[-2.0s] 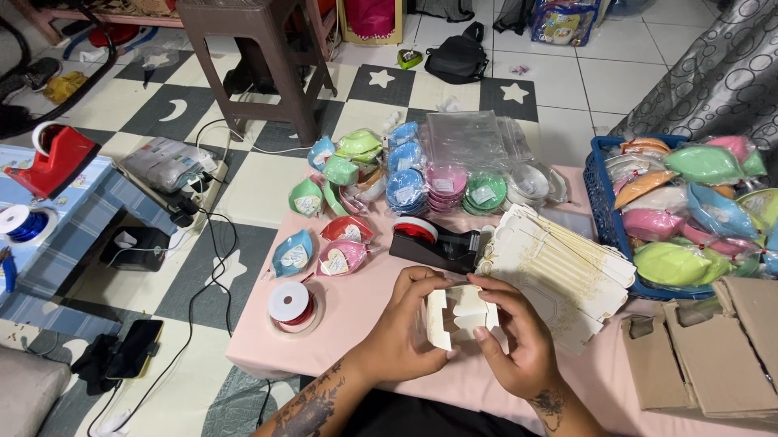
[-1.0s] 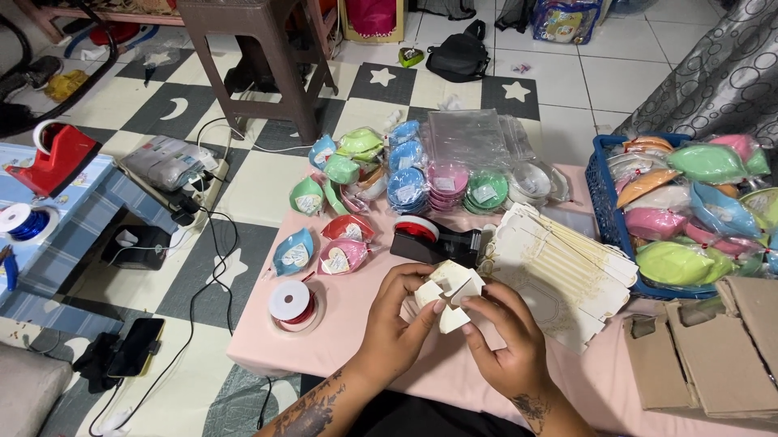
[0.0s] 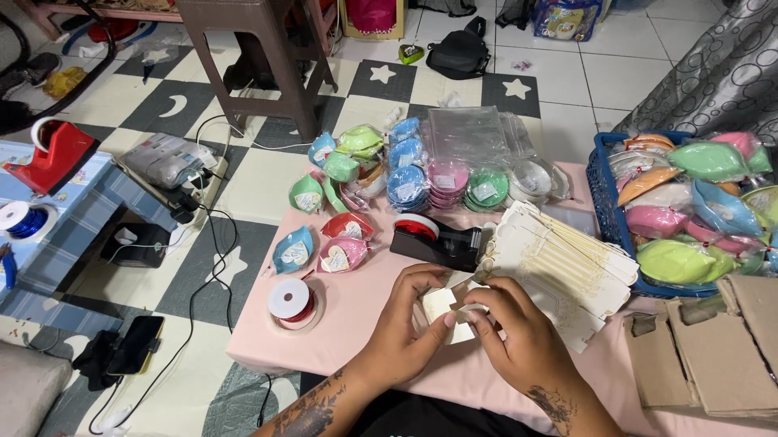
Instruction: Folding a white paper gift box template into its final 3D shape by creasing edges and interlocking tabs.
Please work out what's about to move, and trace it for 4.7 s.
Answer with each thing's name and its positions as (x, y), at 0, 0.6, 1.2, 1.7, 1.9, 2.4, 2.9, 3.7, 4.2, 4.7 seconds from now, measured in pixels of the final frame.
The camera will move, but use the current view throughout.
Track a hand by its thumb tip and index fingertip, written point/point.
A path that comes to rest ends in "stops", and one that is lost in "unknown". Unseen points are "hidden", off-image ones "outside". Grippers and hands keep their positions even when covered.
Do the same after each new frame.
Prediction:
white and gold paper gift box: (447, 311) (446, 307) (442, 296) (445, 300) (445, 305) (434, 295) (432, 297) (435, 305) (432, 302) (439, 302)
left hand: (451, 314)/(440, 286) (446, 308)/(445, 285) (423, 287)/(432, 272) (427, 294)/(443, 285) (426, 298)/(440, 291) (420, 278)/(433, 259) (423, 284)/(425, 268) (415, 296)/(425, 267) (403, 286)/(420, 266) (457, 345)/(441, 284)
right hand: (474, 315)/(467, 299) (473, 315)/(460, 303) (448, 317)/(449, 289) (449, 317)/(455, 266) (449, 320)/(451, 272) (459, 313)/(462, 267) (456, 316)/(471, 276) (444, 331)/(442, 285) (463, 314)/(450, 280) (463, 323)/(455, 279)

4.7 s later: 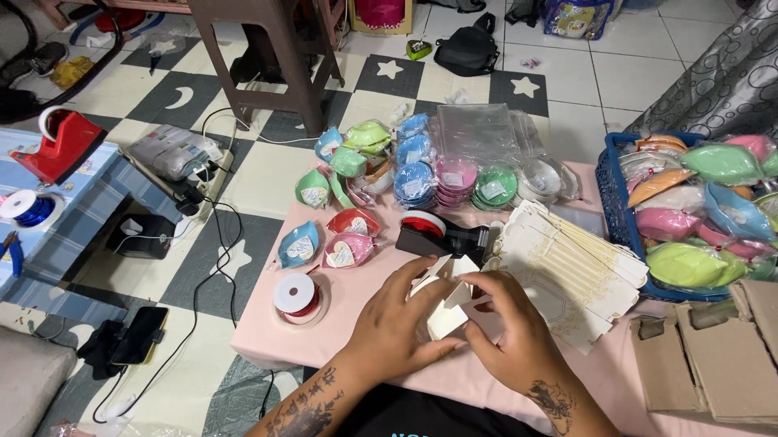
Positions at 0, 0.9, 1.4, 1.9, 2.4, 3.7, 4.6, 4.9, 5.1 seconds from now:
white and gold paper gift box: (446, 300) (441, 311) (394, 264) (454, 261) (451, 252) (443, 297) (445, 299) (449, 305) (456, 305)
left hand: (464, 343)/(449, 281) (442, 345)/(430, 302) (335, 232)/(364, 227) (404, 257)/(438, 265) (392, 261)/(395, 252) (443, 300)/(446, 265) (449, 310)/(450, 283) (454, 313)/(464, 277) (459, 316)/(474, 266)
right hand: (470, 321)/(463, 277) (463, 327)/(472, 274) (464, 326)/(470, 254) (461, 291)/(508, 233) (501, 280)/(512, 232) (455, 325)/(468, 293) (462, 322)/(456, 293) (466, 319)/(457, 295) (471, 312)/(461, 294)

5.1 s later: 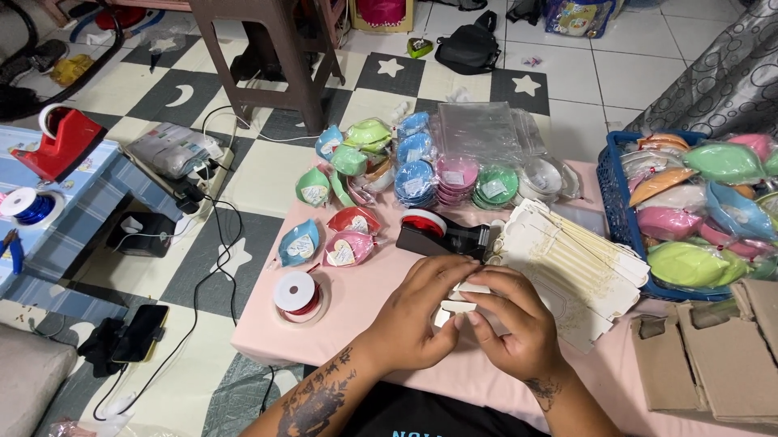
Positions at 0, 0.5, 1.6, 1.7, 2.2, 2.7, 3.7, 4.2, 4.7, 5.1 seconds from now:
left hand: (460, 316)/(476, 266) (461, 314)/(469, 262) (459, 303)/(466, 252) (454, 295)/(467, 251) (466, 316)/(475, 272) (462, 318)/(476, 275) (456, 300)/(470, 271) (468, 318)/(462, 259) stops
right hand: (472, 311)/(463, 294) (472, 322)/(474, 307) (487, 312)/(475, 300) (483, 311)/(475, 298) (486, 309)/(486, 301) (489, 307)/(485, 298) (484, 303)/(481, 280) (489, 303)/(475, 271) (495, 307)/(473, 295) (481, 309)/(474, 299)

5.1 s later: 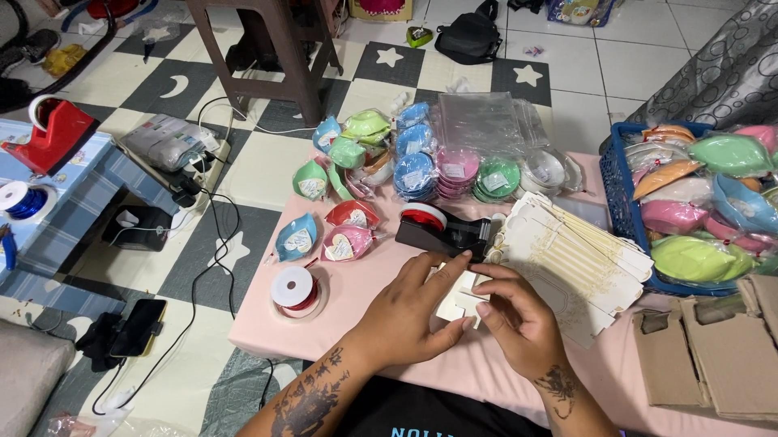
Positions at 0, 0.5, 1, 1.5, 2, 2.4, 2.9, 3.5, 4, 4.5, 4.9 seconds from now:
white and gold paper gift box: (463, 299) (466, 298) (459, 298) (457, 295) (464, 297) (454, 290) (445, 296) (447, 306) (454, 307) (455, 300) (455, 299)
left hand: (468, 320)/(466, 254) (453, 300)/(466, 247) (450, 290)/(458, 270) (441, 284)/(453, 264) (474, 317)/(466, 264) (460, 316)/(445, 255) (445, 333)/(431, 263) (427, 341)/(438, 270) (433, 328)/(451, 277) (444, 303)/(451, 275) (452, 290)/(442, 281)
right hand: (481, 306)/(474, 295) (480, 302)/(481, 281) (476, 301)/(474, 269) (474, 301)/(473, 269) (484, 296)/(479, 266) (484, 314)/(485, 264) (464, 324)/(465, 304) (462, 334)/(464, 335) (464, 335)/(465, 330) (470, 329)/(470, 328) (470, 338)/(469, 331)

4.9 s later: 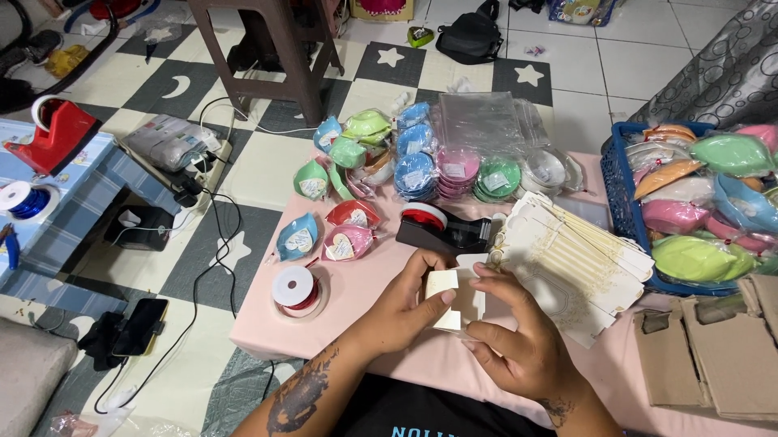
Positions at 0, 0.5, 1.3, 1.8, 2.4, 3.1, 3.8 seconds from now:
white and gold paper gift box: (455, 299) (455, 298) (457, 289) (443, 278) (454, 292) (467, 289) (464, 297)
left hand: (452, 290)/(443, 281) (453, 292)/(460, 273) (443, 294)/(467, 288) (452, 323)/(448, 274) (447, 328)/(446, 292) (451, 315)/(451, 271) (459, 310)/(436, 245)
right hand: (470, 337)/(469, 330) (477, 330)/(471, 323) (476, 307)/(484, 282) (458, 313)/(470, 282) (463, 326)/(476, 282) (483, 299)/(503, 276) (491, 304)/(481, 282)

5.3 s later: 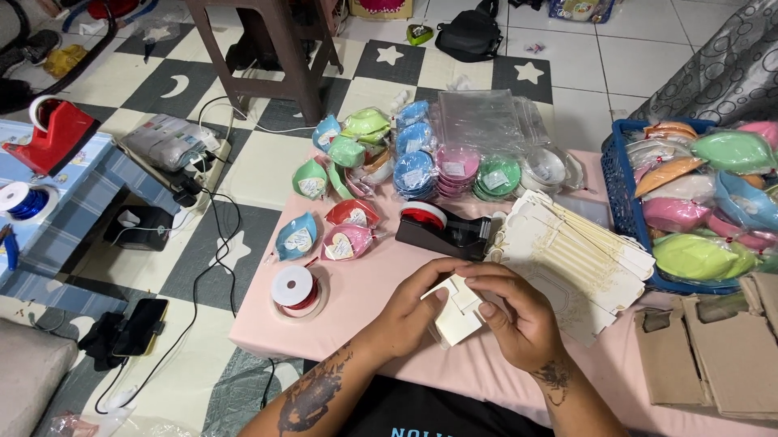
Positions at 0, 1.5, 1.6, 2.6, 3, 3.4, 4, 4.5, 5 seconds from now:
white and gold paper gift box: (455, 308) (470, 312) stops
left hand: (445, 288)/(465, 265) (469, 337)/(467, 294) (468, 337)/(467, 294) (466, 340)/(464, 302) (468, 341)/(466, 303) (468, 342)/(466, 303) (468, 340)/(467, 297) stops
right hand: (485, 303)/(469, 284) (479, 308)/(483, 295) (478, 307)/(484, 296) (483, 306)/(495, 301) (485, 306)/(496, 302) (486, 308)/(494, 301) (483, 311)/(490, 303) (483, 313)/(489, 309) (481, 310)/(480, 306)

